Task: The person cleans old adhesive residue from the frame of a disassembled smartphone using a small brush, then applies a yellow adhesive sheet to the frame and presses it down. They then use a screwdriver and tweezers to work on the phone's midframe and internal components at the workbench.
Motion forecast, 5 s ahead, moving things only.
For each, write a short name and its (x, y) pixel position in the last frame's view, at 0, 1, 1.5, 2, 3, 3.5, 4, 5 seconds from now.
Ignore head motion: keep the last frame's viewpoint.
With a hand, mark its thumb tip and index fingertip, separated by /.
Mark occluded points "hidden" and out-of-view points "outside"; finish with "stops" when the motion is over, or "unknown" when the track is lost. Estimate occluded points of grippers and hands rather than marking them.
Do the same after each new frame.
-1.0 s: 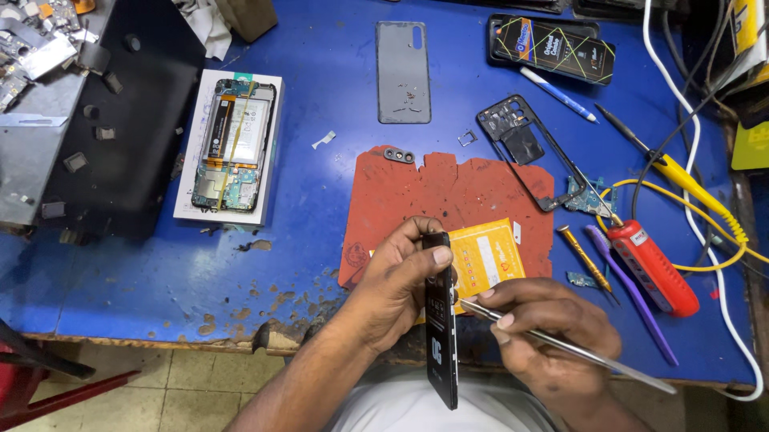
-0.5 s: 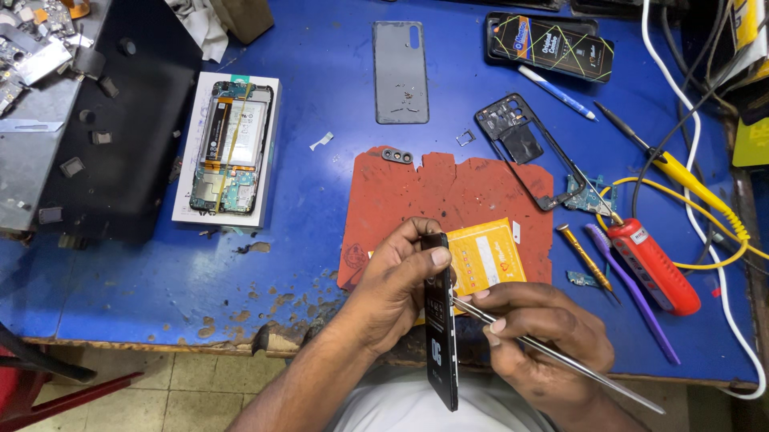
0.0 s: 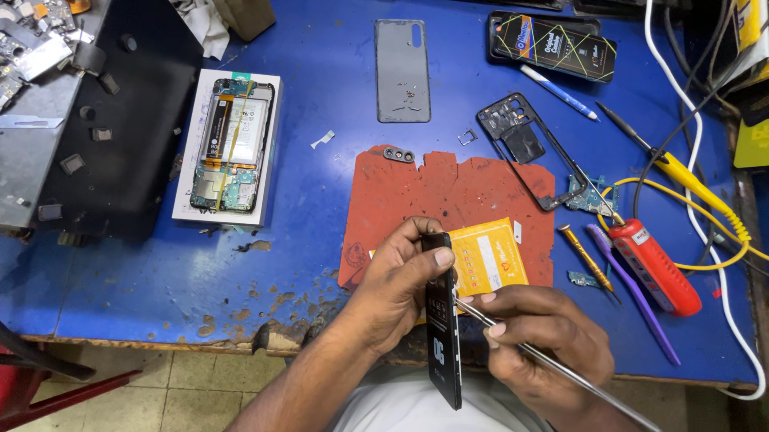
black smartphone display frame: (442, 320) (445, 313) (449, 300) stops
long metal tweezers: (560, 368) (577, 330) (591, 322) (568, 346) (597, 310) (559, 350) (544, 360) (548, 363)
left hand: (445, 253)/(441, 235) (434, 249)/(430, 232) (422, 253)/(414, 232) (422, 254)/(414, 232) (429, 249)/(417, 228) (425, 253)/(414, 231) stops
right hand: (491, 333)/(503, 325) (510, 313)/(526, 301) (514, 316)/(527, 304) (494, 316)/(514, 307) (532, 301)/(540, 294) (491, 324)/(507, 311) (481, 330)/(491, 319) (480, 326)/(492, 313)

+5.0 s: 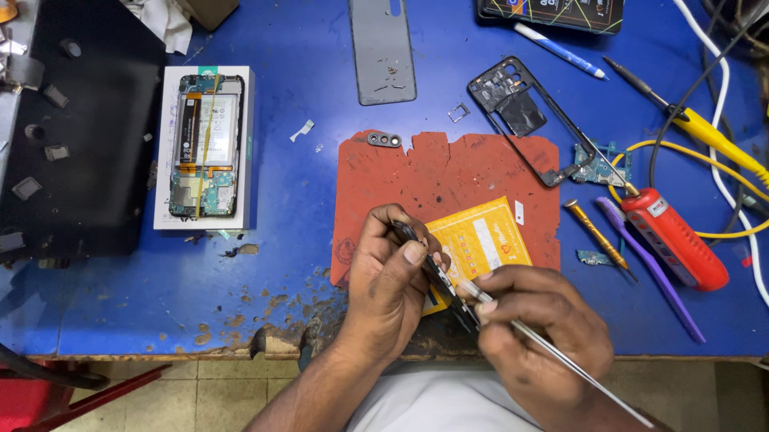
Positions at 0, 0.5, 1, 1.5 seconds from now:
black smartphone display frame: (446, 288) (448, 295) (444, 313) (439, 324)
long metal tweezers: (556, 354) (589, 312) (580, 250) (559, 262)
left hand: (417, 245)/(407, 223) (412, 236)/(406, 215) (434, 248)/(431, 226) (444, 264)/(446, 235)
right hand: (482, 316)/(494, 303) (516, 292)/(529, 282) (511, 287)/(532, 265) (498, 300)/(519, 274)

